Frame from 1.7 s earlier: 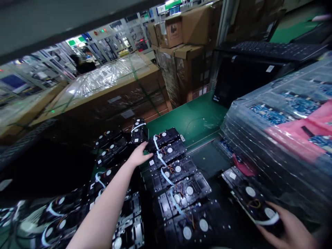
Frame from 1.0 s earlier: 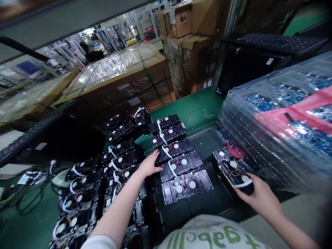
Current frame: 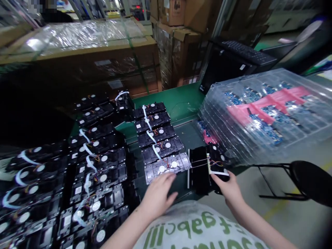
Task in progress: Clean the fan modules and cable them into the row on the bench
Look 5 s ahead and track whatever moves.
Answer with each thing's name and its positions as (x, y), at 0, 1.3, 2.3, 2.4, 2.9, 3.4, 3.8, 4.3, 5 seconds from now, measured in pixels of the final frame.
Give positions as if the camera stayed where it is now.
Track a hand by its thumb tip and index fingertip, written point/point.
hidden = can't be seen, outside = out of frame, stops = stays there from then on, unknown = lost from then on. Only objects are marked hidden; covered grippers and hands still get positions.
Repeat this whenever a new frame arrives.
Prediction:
black fan module with white ribbon cable: (213, 165) (181, 190) (177, 189) (178, 189) (179, 192) (181, 195) (179, 193) (183, 199) (183, 198)
left hand: (175, 194)/(176, 176) (164, 209)/(166, 187) (162, 190)/(163, 184) (163, 186)/(166, 182) (170, 191)/(171, 189) (170, 194)/(171, 194) (169, 192)/(171, 187) (173, 200)/(175, 197) (175, 198)/(174, 196)
right hand: (214, 174)/(224, 170) (180, 226)/(180, 219) (176, 212)/(159, 212) (177, 218)/(160, 222) (188, 187)/(181, 178) (187, 189)/(184, 182) (185, 187)/(182, 181) (191, 198)/(187, 189) (190, 197)/(187, 188)

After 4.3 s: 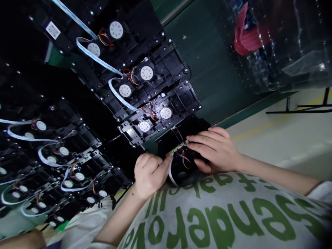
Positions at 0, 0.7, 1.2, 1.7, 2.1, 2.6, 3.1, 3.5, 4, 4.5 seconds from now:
black fan module with white ribbon cable: (183, 160) (181, 160) (179, 157) (178, 157) (177, 155) (178, 157) (178, 157) (177, 152) (176, 151) (173, 163)
left hand: (169, 161)/(170, 159) (171, 160)/(169, 156) (168, 156)/(173, 153) (171, 152)/(169, 153) (168, 148)/(165, 149) (171, 149)/(169, 152) (170, 149)/(168, 152) (169, 156)/(172, 146) (143, 164)/(147, 160) (132, 179)/(115, 163)
right hand: (195, 161)/(188, 148) (194, 161)/(188, 146) (194, 159)/(187, 145) (193, 158)/(187, 145) (189, 152)/(184, 142) (192, 157)/(186, 144) (192, 156)/(187, 145) (188, 151)/(184, 140) (186, 149)/(181, 139) (162, 174)/(150, 159)

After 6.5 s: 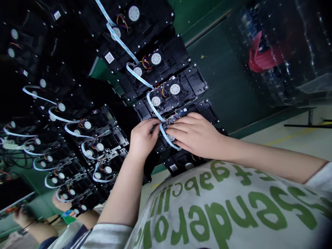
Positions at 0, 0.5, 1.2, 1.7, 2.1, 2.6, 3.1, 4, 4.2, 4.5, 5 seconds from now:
black fan module with white ribbon cable: (189, 161) (189, 161) (189, 161) (189, 161) (189, 161) (189, 161) (189, 161) (185, 151) (185, 154) (189, 158) (180, 151)
black fan module with white ribbon cable: (187, 129) (188, 131) (189, 131) (188, 133) (183, 135) (182, 138) (182, 138) (174, 133) stops
left hand: (159, 126)/(161, 123) (161, 127)/(165, 125) (163, 128)/(165, 126) (164, 126)/(163, 129) (162, 129)/(163, 131) (163, 130)/(161, 134) (161, 128)/(160, 131) (163, 156)/(148, 142) (165, 159)/(149, 145) (169, 163)/(162, 151) (163, 155)/(154, 141)
right hand: (174, 139)/(167, 134) (177, 140)/(169, 135) (180, 144)/(172, 138) (179, 145)/(171, 138) (178, 149)/(169, 141) (179, 152)/(168, 144) (177, 153)/(166, 144) (207, 120)/(204, 112) (207, 126)/(203, 117) (210, 137)/(209, 124) (205, 131)/(201, 122)

